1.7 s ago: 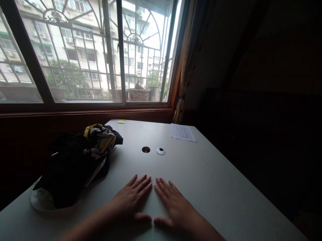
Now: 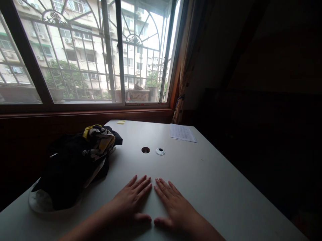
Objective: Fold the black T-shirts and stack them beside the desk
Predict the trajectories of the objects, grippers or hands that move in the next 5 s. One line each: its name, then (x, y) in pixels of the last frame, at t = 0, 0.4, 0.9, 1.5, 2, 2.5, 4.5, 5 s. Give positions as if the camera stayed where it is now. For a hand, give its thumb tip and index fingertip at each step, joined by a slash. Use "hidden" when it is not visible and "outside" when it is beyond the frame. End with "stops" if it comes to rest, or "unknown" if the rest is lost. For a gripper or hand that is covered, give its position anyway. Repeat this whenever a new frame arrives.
black T-shirt with yellow and white print: (99, 141) (99, 141) (99, 141) (99, 141) (99, 141) (101, 141) (153, 187) (155, 187)
left hand: (148, 223)/(154, 185) (142, 191)/(148, 182) (126, 178)/(137, 177) (124, 176)/(133, 174) (113, 158)/(116, 150) (103, 152)/(103, 152) unknown

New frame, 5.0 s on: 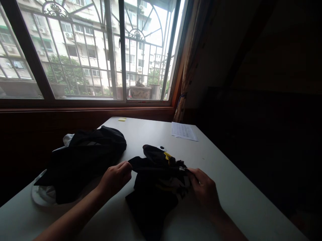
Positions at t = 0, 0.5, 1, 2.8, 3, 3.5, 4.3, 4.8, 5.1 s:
black T-shirt with yellow and white print: (157, 184) (159, 189) (154, 201) (156, 187) (166, 192) (163, 196) (170, 185) (168, 180) (164, 180)
left hand: (127, 172)/(130, 172) (131, 173)/(132, 174) (137, 185)/(144, 176) unknown
right hand: (189, 174)/(186, 172) (186, 177)/(183, 171) (174, 189)/(168, 180) (229, 167)/(223, 167) (244, 167)/(235, 168) (203, 179)/(202, 177) (213, 166)/(211, 164) (196, 185)/(195, 181) (175, 211)/(172, 200)

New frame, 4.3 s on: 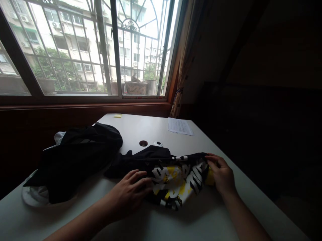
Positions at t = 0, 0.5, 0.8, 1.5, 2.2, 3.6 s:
black T-shirt with yellow and white print: (166, 179) (164, 174) (159, 174) (160, 176) (157, 176) (157, 192)
left hand: (143, 197)/(155, 190) (125, 169)/(130, 168) (117, 157)/(118, 153) (119, 156)/(118, 150) (132, 177)/(141, 175) (118, 156)/(121, 153)
right hand: (208, 159)/(206, 158) (191, 178)/(190, 175) (171, 204)/(168, 193) (195, 160)/(195, 159) (181, 202)/(178, 193) (193, 163)/(190, 163)

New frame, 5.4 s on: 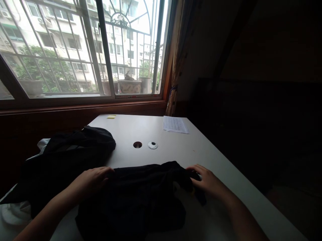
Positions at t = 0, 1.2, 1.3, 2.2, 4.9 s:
black T-shirt with yellow and white print: (141, 197) (145, 193) (145, 193) (152, 192) (169, 201)
left hand: (108, 177)/(113, 174) (116, 169)/(116, 161) (116, 171)/(117, 159) (116, 154)/(115, 159) unknown
right hand: (188, 178)/(186, 171) (190, 169)/(185, 166) (192, 166)/(187, 165) (193, 157)/(192, 160) (223, 221)/(222, 228)

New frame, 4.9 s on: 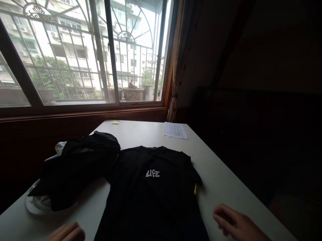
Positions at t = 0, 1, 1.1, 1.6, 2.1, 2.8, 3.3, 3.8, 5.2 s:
black T-shirt with yellow and white print: (152, 191) (152, 191) (152, 191) (169, 198) (160, 193) (162, 192) (163, 193) (162, 192) (159, 190)
right hand: (215, 216)/(215, 224) (223, 182)/(224, 183) (220, 177)/(220, 177) (203, 167)/(204, 167) (204, 167)/(203, 164) (207, 166)/(205, 162) (205, 168)/(203, 165) (169, 156)/(171, 153) (197, 162)/(201, 166)

